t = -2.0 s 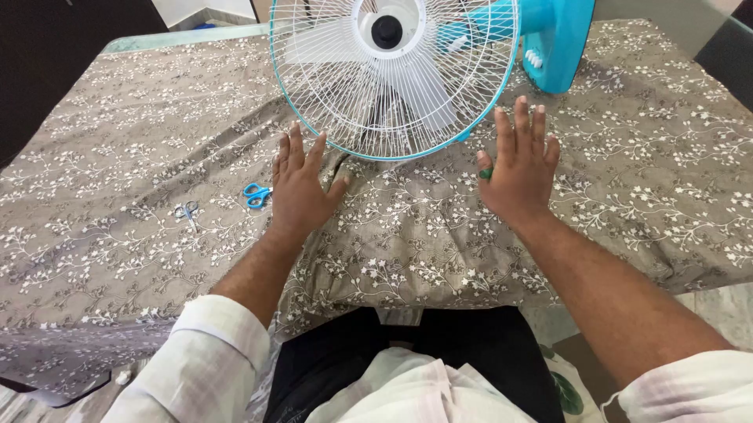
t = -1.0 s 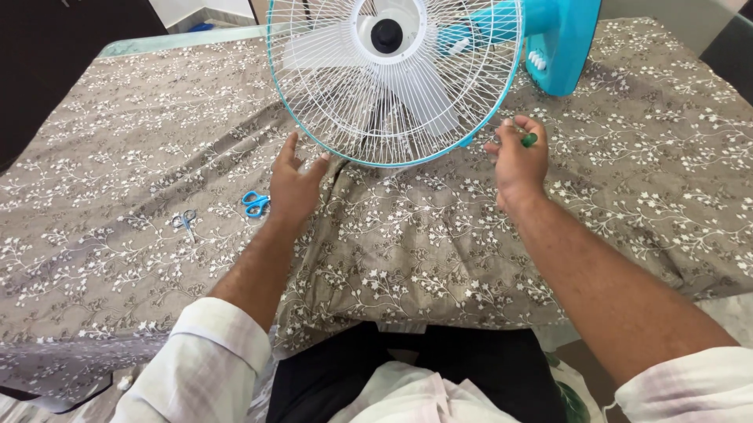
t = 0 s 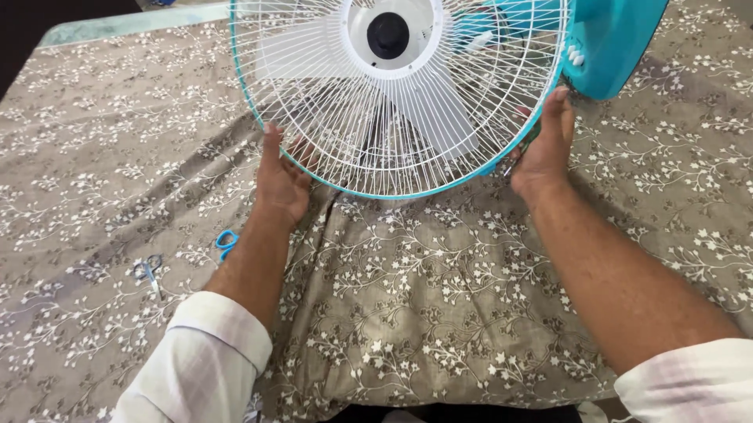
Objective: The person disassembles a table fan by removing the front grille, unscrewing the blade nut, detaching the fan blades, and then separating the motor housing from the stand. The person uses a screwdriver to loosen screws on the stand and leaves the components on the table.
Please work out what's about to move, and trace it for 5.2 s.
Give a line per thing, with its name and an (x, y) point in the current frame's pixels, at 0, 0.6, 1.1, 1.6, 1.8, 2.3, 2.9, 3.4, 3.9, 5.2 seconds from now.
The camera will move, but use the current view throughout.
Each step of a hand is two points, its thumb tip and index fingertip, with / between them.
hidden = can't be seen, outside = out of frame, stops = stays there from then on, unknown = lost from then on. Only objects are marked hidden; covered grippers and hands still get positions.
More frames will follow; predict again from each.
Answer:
white front grille with teal rim: (394, 40) (411, 40) (410, 68) (410, 100) (412, 110) (408, 116) (373, 116) (398, 61) (495, 38) (431, 261)
teal table fan body with rear grille: (494, 24) (510, 24) (497, 44) (495, 49) (495, 56) (490, 50) (492, 48) stops
translucent three-blade fan propeller: (387, 39) (399, 42) (396, 73) (393, 79) stops
black blade nut: (387, 35) (399, 38) (396, 71) (393, 75) stops
green screwdriver: (519, 153) hidden hidden hidden hidden hidden hidden (523, 159) hidden (578, 175)
left hand: (268, 130)/(280, 135) (286, 123)/(295, 120) (282, 156)/(289, 150) (272, 167)/(264, 153) (273, 160)/(274, 155) (266, 173)/(276, 179) (197, 209)/(251, 181) outside/(84, 168) (131, 102)/(177, 91) (202, 192)/(273, 167)
right hand: (564, 91)/(543, 85) (548, 91)/(547, 58) (552, 121)/(547, 88) (583, 121)/(542, 102) (577, 132)/(546, 112) (574, 134)/(552, 127) (572, 117)/(560, 99) (612, 104)/(530, 92) (696, 91)/(591, 44) (710, 155)/(572, 130)

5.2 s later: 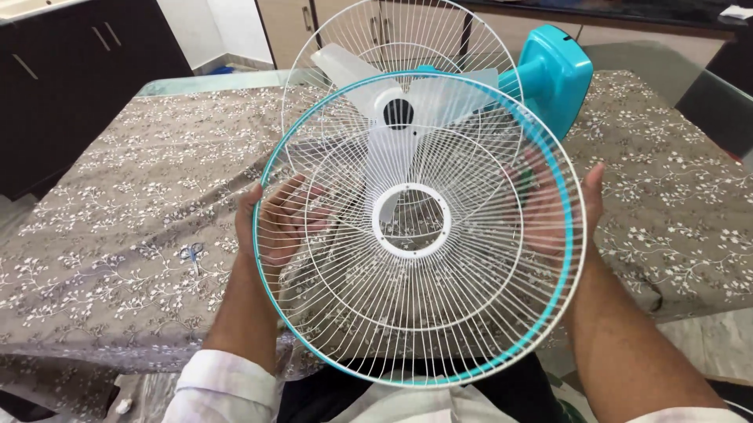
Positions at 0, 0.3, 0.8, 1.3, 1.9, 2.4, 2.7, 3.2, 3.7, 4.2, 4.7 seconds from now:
white front grille with teal rim: (414, 223) (400, 196) (395, 166) (345, 141) (218, 151) (193, 167) (212, 163) (220, 168) stops
green screwdriver: (524, 181) (511, 191) (514, 190) (452, 186) (385, 214) (392, 236) (386, 241) (360, 243) (324, 261) (243, 262) (234, 271)
left hand: (256, 184)/(304, 176) (235, 186)/(279, 169) (223, 181)/(280, 166) (264, 245)/(274, 220) (153, 269)/(170, 245) (173, 222)/(184, 224) (195, 200)/(201, 211) (201, 219)/(210, 221) (327, 269)/(321, 243) (244, 269)/(247, 253) (232, 280)/(242, 253)
right hand: (602, 164)/(519, 151) (578, 185)/(510, 159) (547, 192)/(510, 159) (475, 183)/(457, 147) (380, 182)/(372, 174) (389, 209)/(378, 211) (379, 214)/(369, 216) (375, 218)/(367, 227) (345, 242)/(337, 247) (366, 240)/(358, 238) (383, 233)/(378, 229)

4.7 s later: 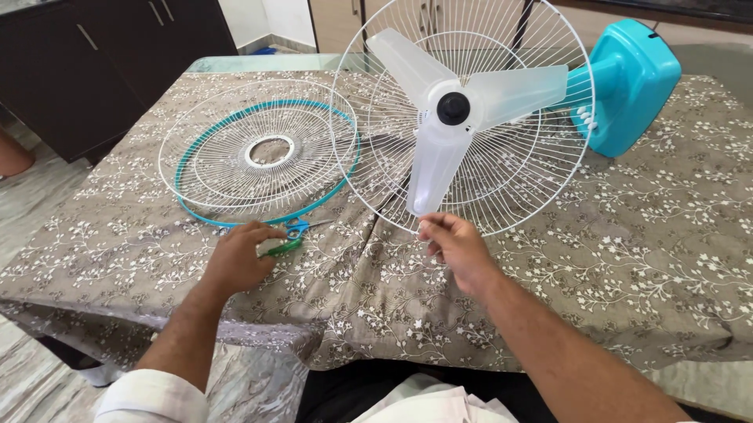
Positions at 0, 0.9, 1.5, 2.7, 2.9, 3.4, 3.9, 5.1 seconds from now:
teal table fan body with rear grille: (531, 96) (542, 91) (563, 85) (542, 135) stops
translucent three-blade fan propeller: (451, 112) (455, 105) (475, 106) (463, 157) stops
black blade nut: (453, 108) (456, 102) (477, 103) (465, 156) (467, 155) (465, 163) (461, 159) (458, 160)
left hand: (272, 260)/(283, 235) (346, 143)/(357, 150) (355, 139)/(373, 151) (368, 197)/(320, 182) (389, 202)/(342, 172) (485, 236)/(425, 173) (491, 245)/(423, 176) (502, 244)/(428, 186)
right hand: (425, 228)/(419, 224) (579, 111)/(567, 122) (625, 123)/(603, 127) (602, 176)/(653, 172) (593, 166)/(645, 150) (449, 178)/(484, 150) (442, 159)/(473, 146) (447, 161)/(468, 151)

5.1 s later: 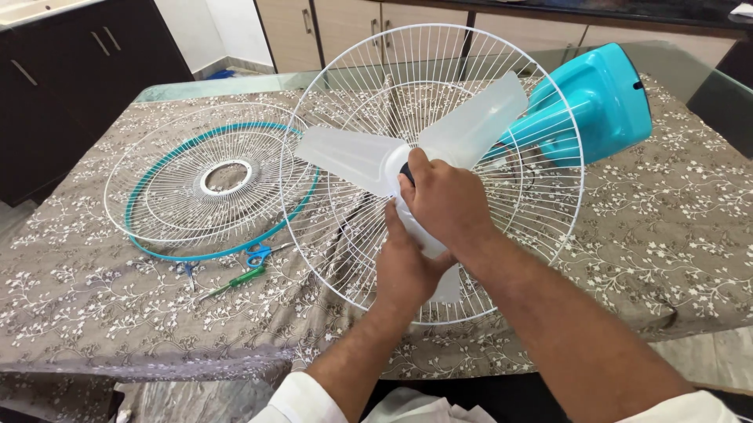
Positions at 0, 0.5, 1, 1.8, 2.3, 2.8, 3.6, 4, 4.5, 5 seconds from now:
left hand: (462, 254)/(386, 203) (483, 295)/(480, 276) (418, 261)/(378, 218) (425, 273)/(409, 232) (416, 253)/(393, 211) (419, 220)/(388, 160) (422, 227)/(386, 173) (424, 228)/(386, 175) (423, 228)/(387, 177) (420, 238)/(393, 189)
right hand: (400, 178)/(419, 166) (395, 177)/(429, 169) (408, 195)/(434, 165) (419, 193)/(412, 158) (419, 190)/(419, 160) (416, 190)/(420, 161) (417, 194)/(414, 165) (410, 190)/(427, 169) (403, 190)/(425, 168) (415, 188)/(411, 160)

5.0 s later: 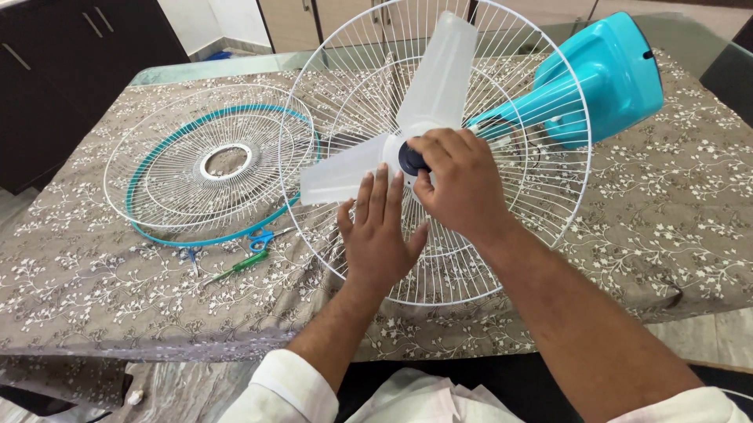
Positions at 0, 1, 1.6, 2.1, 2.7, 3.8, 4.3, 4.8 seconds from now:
left hand: (423, 225)/(396, 174) (435, 248)/(423, 211) (433, 246)/(417, 201) stops
right hand: (419, 173)/(415, 143) (415, 175)/(432, 167) (410, 174)/(428, 152) (409, 171)/(416, 137) (417, 169)/(418, 129) (410, 173)/(422, 147) (408, 173)/(414, 133) (403, 178)/(434, 146)

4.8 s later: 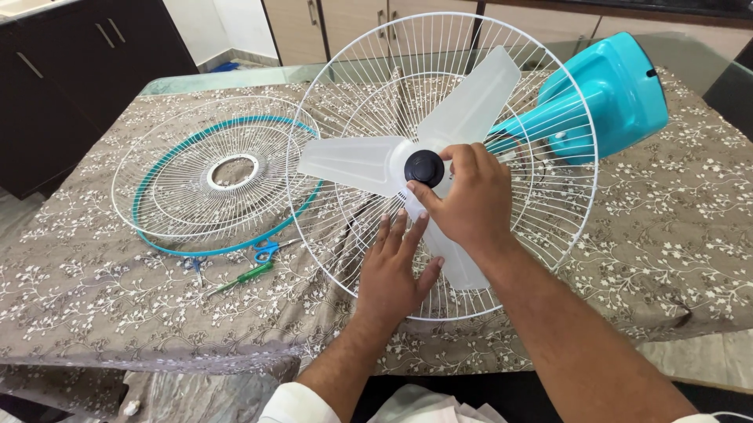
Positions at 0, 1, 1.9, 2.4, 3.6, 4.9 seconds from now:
black blade nut: (424, 169) (423, 170) (422, 167) (448, 168) (241, 183) (251, 187)
left hand: (440, 260)/(423, 214) (439, 260)/(420, 218) (439, 260)/(419, 218) (437, 258)/(419, 214) (249, 193)/(234, 180) (419, 174)/(416, 172)
right hand: (409, 190)/(441, 159) (408, 196)/(441, 172) (414, 193)/(438, 163) (441, 185)/(453, 169) (375, 316)/(368, 282) (436, 172)/(433, 183)

